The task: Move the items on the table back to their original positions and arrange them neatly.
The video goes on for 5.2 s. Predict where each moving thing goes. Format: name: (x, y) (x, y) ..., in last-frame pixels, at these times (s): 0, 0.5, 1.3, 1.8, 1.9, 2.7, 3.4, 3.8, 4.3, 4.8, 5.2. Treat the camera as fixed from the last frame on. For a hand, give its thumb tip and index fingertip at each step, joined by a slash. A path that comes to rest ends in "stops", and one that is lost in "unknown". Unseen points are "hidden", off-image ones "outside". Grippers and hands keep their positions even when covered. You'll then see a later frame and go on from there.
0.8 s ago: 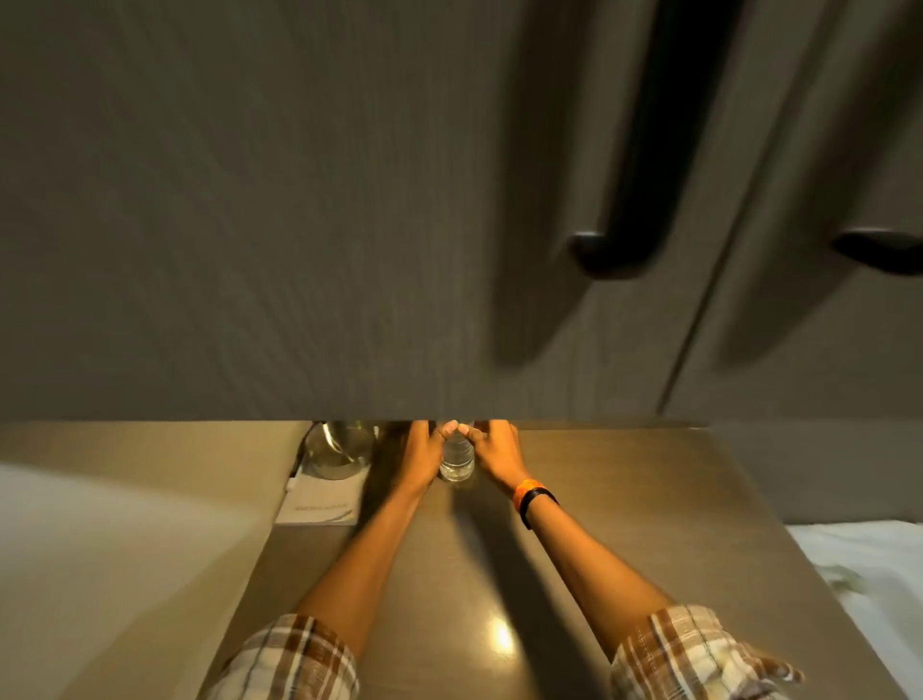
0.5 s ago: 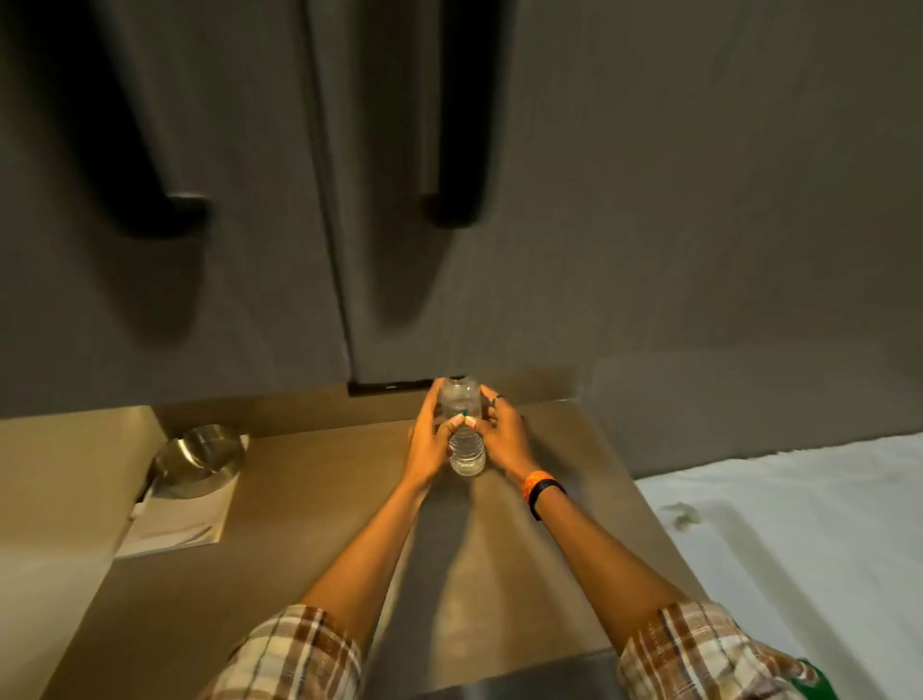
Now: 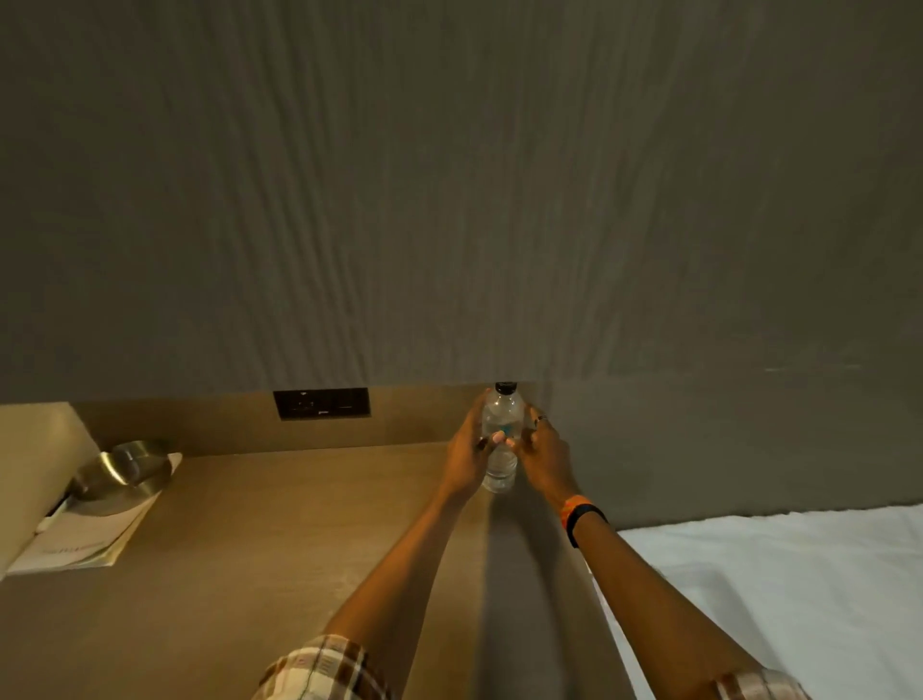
round steel ashtray: (120, 478) (120, 478) (120, 478) (155, 480) (207, 482) (346, 484) (338, 485) stops
white marker with blue cap: (55, 512) (55, 512) (55, 512) (55, 512) (55, 512) (55, 512) (55, 512) (72, 488) (211, 505) stops
left hand: (500, 436)/(485, 399) (466, 481)/(446, 440) (77, 512)/(69, 491) (114, 495)/(121, 474) (162, 499)/(169, 472) (318, 501)/(320, 471) (98, 531)/(94, 490) (83, 511)/(73, 491) (195, 518)/(207, 510) (209, 551)/(226, 506) (202, 513)/(200, 483)
right hand: (504, 437)/(516, 407) (502, 493)/(530, 462) (133, 489)/(164, 475) (183, 477)/(193, 474) (227, 482)/(234, 476) (364, 500)/(376, 485) (152, 522)/(175, 499) (100, 516)/(115, 499) (211, 501)/(215, 497) (226, 501)/(231, 497) (234, 501)/(221, 518)

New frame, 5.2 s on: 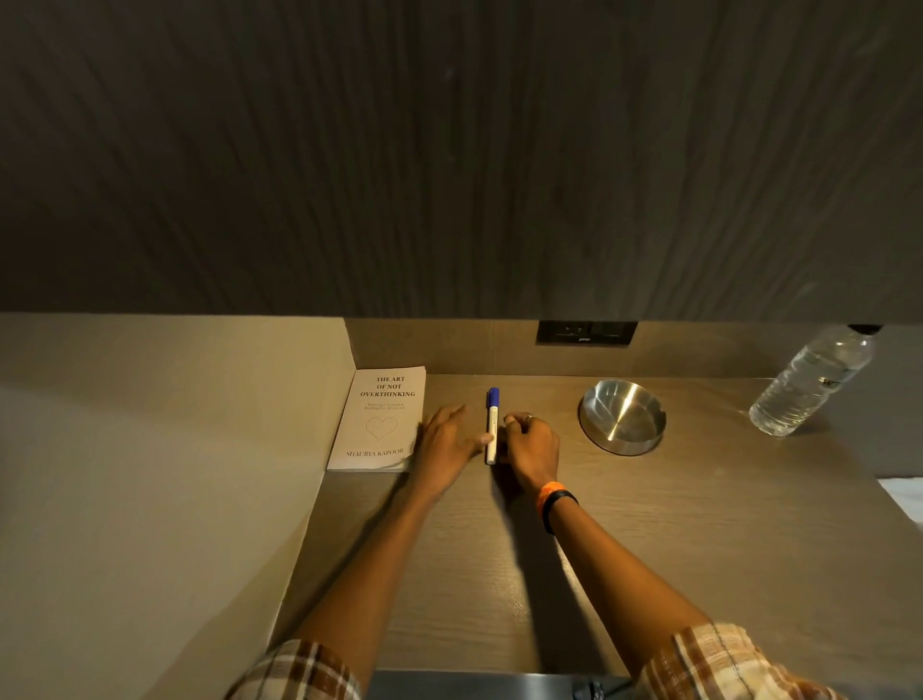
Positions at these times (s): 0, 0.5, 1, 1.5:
left hand: (489, 432)/(468, 401) (479, 443)/(477, 418) (494, 454)/(484, 420) (488, 453)/(480, 417)
right hand: (515, 422)/(502, 437) (506, 439)/(497, 439) (503, 446)/(488, 442) (495, 433)/(489, 439)

